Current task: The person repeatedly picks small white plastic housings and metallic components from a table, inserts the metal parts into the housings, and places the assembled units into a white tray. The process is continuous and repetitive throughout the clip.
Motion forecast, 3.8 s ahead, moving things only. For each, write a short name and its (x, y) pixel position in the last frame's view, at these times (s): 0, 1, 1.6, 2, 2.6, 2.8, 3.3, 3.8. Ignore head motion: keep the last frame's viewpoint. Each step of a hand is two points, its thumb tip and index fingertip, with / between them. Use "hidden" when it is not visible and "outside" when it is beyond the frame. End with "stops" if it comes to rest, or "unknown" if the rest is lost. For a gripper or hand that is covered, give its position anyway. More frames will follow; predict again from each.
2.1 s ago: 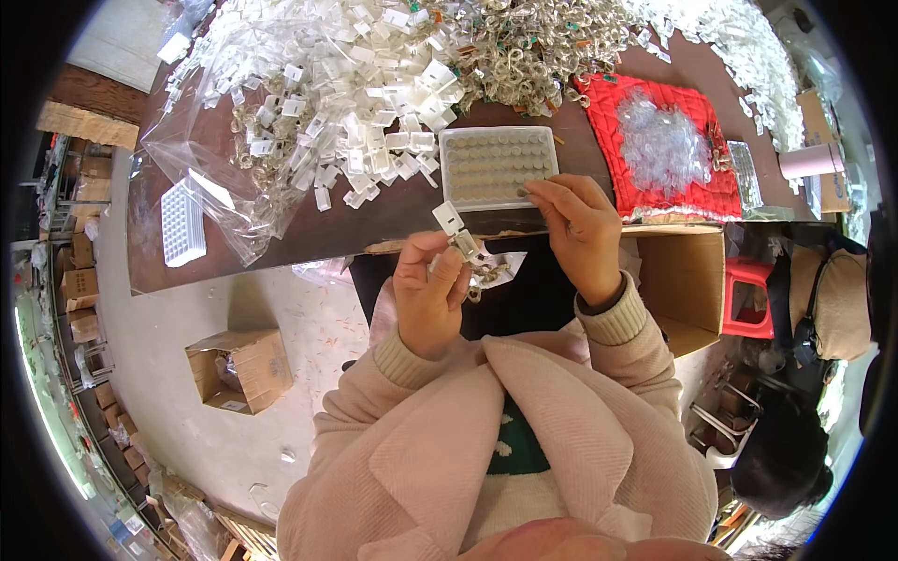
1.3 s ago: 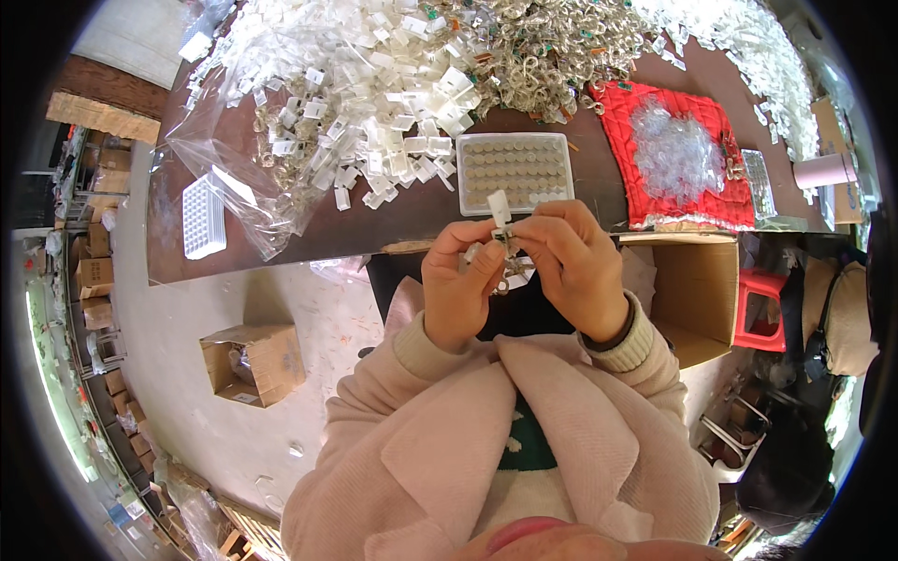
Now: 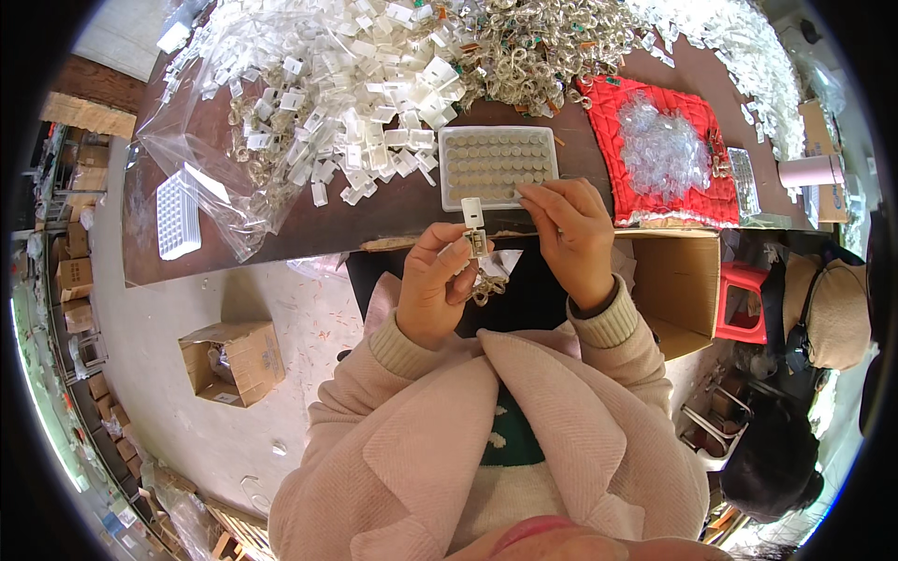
white plastic housing with metal clasp: (476, 231) (483, 221) (491, 231) (507, 252) (503, 263) (503, 261) (520, 263) (527, 260)
left hand: (457, 241)/(464, 229) (477, 227)/(481, 220) (484, 247)/(488, 237) (487, 265)/(495, 254) (481, 254)/(492, 238) (483, 247)/(496, 235) (506, 256)/(512, 247) (514, 254)/(519, 242)
right hand: (535, 201)/(530, 185) (500, 238)/(493, 226) (517, 234)/(514, 210) (516, 245)/(521, 230) (516, 278)/(521, 260) (516, 275)/(519, 262) (552, 282)/(554, 252) (664, 203)/(669, 191)

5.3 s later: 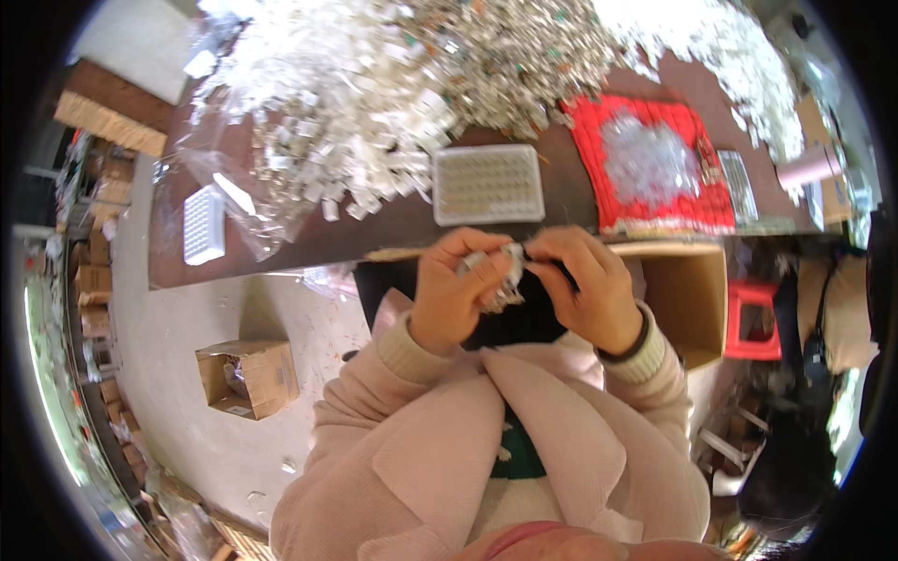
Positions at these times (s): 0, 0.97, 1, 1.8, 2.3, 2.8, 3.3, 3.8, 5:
white plastic housing: hidden hidden hidden (481, 243) (476, 255) (458, 243) (458, 246) (428, 233) (430, 273)
metal clasp with LED component: hidden hidden hidden hidden hidden hidden (620, 88) hidden (472, 301)
left hand: (499, 256)/(503, 244) (357, 212)/(344, 196) (362, 216)/(346, 199) (468, 262)/(458, 233) (473, 277)/(469, 252) (460, 269)/(452, 250) (465, 265)/(460, 253) (440, 253)/(421, 235) (445, 293)/(436, 278)
right hand: (539, 265)/(537, 245) (518, 279)/(519, 270) (517, 279)/(517, 270) (496, 243)/(490, 234) (537, 197)/(530, 183) (573, 95)/(590, 89) (622, 89)/(618, 80) (466, 232)/(455, 220) (491, 283)/(482, 274)

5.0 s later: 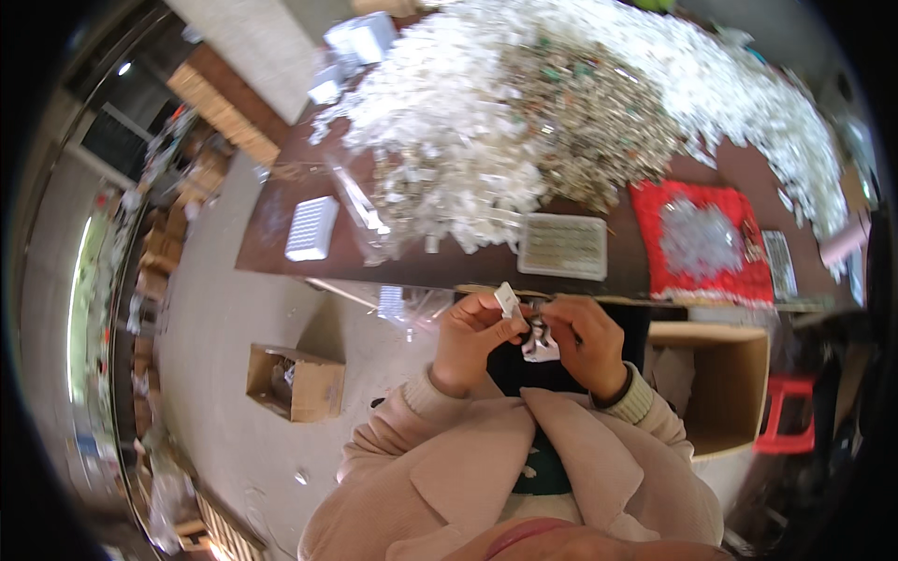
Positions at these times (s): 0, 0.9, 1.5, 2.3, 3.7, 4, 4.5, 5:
white plastic housing: (508, 302) (546, 297) (535, 298) (536, 296) (520, 269) (527, 267) (536, 282) (522, 270)
metal clasp with LED component: (537, 328) (565, 306) (552, 318) (550, 325) (538, 312) (542, 315) (538, 334) (531, 315)
left hand: (516, 320)/(512, 307) (556, 315)/(554, 292) (545, 322)/(530, 310) (541, 324)/(530, 306) (509, 285)/(511, 272) (520, 287)/(521, 275) (522, 299)/(526, 289) (512, 281)/(513, 274)
right hand: (554, 317)/(549, 306) (571, 310)/(574, 302) (553, 328)/(559, 311) (555, 330)/(565, 320) (561, 266)/(558, 256) (545, 287)/(536, 274) (549, 297)/(540, 285) (558, 268)/(548, 257)

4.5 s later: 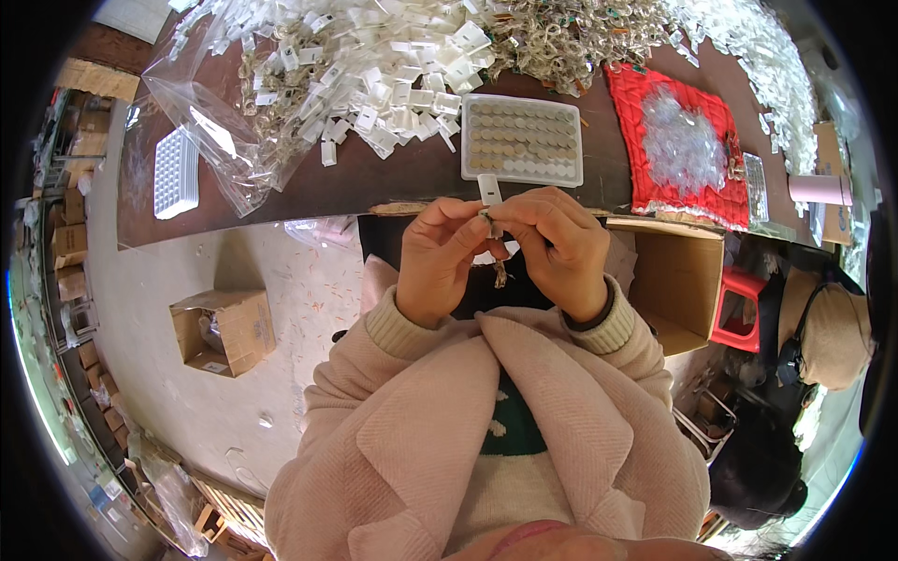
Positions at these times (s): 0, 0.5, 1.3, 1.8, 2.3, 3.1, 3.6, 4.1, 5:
white plastic housing: (490, 196) (466, 178) (477, 194) (505, 244) (518, 248) (576, 237) (575, 250) (573, 253) (569, 255)
metal clasp with LED component: (500, 271) (486, 244) (492, 276) (502, 305) (534, 294) (572, 281) (556, 278) (555, 282) (547, 286)
left hand: (472, 223)/(476, 207) (454, 196)/(453, 184) (457, 217)/(461, 203) (483, 238)/(495, 228) (497, 237)/(514, 232) (559, 231)/(569, 230) (563, 245)/(569, 234) (561, 246)/(567, 240) (557, 245)/(563, 240)
right hand: (512, 220)/(501, 206) (516, 170)/(503, 157) (498, 248)/(490, 219) (519, 255)/(523, 237) (533, 267)/(541, 254) (575, 255)/(592, 239) (679, 199)/(687, 186) (677, 194)/(682, 186) (685, 187)/(687, 179)

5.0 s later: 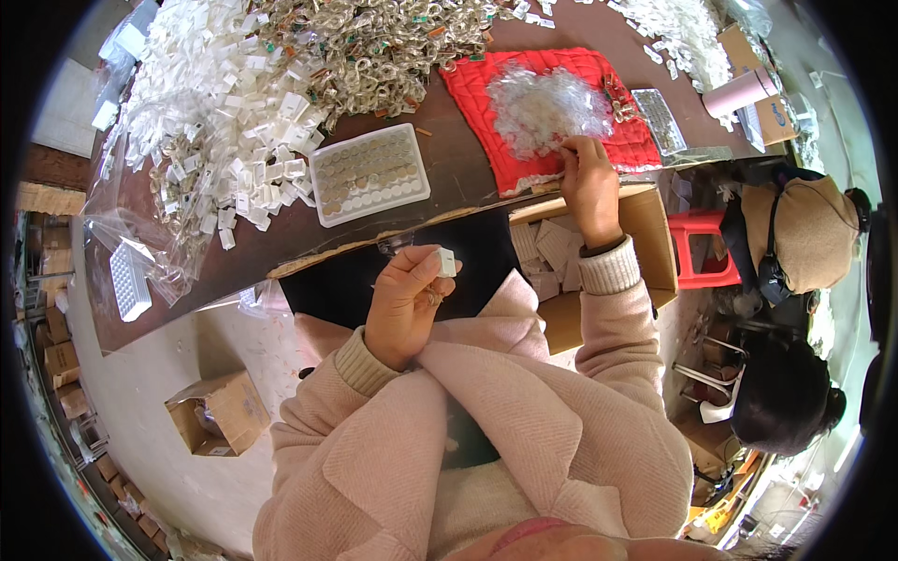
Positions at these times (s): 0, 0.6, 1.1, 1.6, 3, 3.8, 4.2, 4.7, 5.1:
white plastic housing: (445, 262) (446, 259) (446, 260) (410, 252) hidden hidden hidden hidden hidden
white plastic housing: hidden hidden hidden hidden (289, 231) (284, 225) (284, 223) (295, 232) (323, 251)
metal clasp with LED component: (432, 297) (435, 291) (434, 294) (410, 289) hidden hidden hidden hidden hidden
metal clasp with LED component: hidden hidden hidden hidden hidden hidden (338, 11) (362, 248) (368, 259)
left hand: (428, 257)/(435, 250) (430, 255)/(435, 248) (430, 256)/(435, 247) (392, 258)/(396, 239) (285, 219)/(292, 203) (289, 223)/(298, 214) (288, 225)/(294, 216) (308, 234)/(314, 222) (343, 249)/(324, 241)
right hand: (568, 150)/(568, 141) (560, 127)/(563, 120) (564, 120)/(560, 115) (428, 241)/(424, 232) (312, 195)/(314, 187) (305, 69)/(294, 68) (340, 16)/(339, 9) (371, 257)/(365, 241) (385, 249)/(376, 232)

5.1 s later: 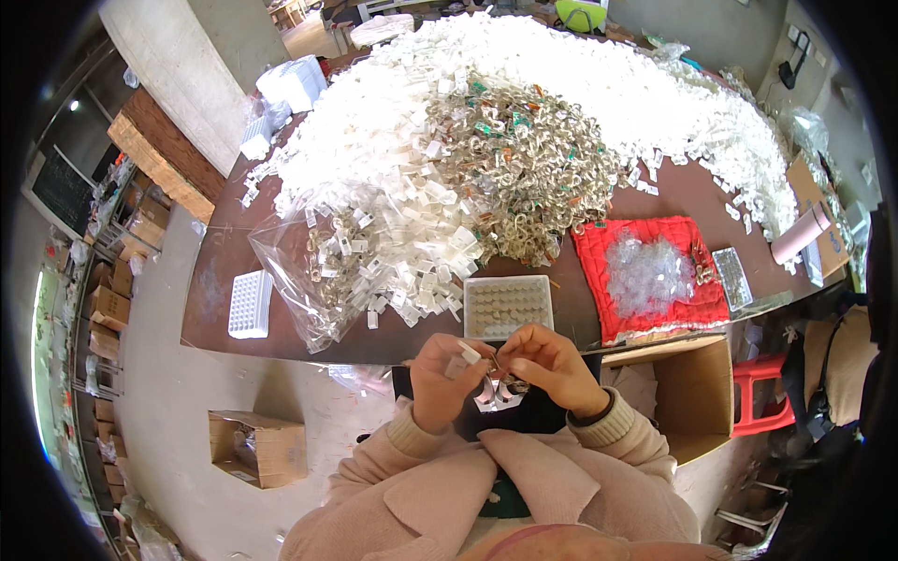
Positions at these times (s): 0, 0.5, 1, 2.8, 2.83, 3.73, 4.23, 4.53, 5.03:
white plastic housing: (464, 358) (488, 341) (481, 348) (456, 343) (455, 345) (489, 357) (476, 360) (480, 365) (470, 355)
metal clasp with LED component: (500, 373) (521, 344) (510, 354) hidden hidden (502, 368) (500, 368) (498, 373) (488, 375)
left hand: (481, 360)/(468, 351) (504, 352)/(492, 336) (495, 351)/(480, 342) (471, 348)/(452, 343) (470, 349)/(453, 344) (494, 382)/(488, 357) (488, 380)/(479, 361) (492, 382)/(486, 363) (481, 374)/(468, 364)
right hand: (516, 369)/(510, 354) (527, 357)/(530, 331) (518, 363)/(517, 344) (497, 363)/(490, 344) (497, 367)/(490, 346) (507, 369)/(506, 358) (510, 372)/(512, 360) (507, 375)/(505, 363) (496, 385)/(491, 365)

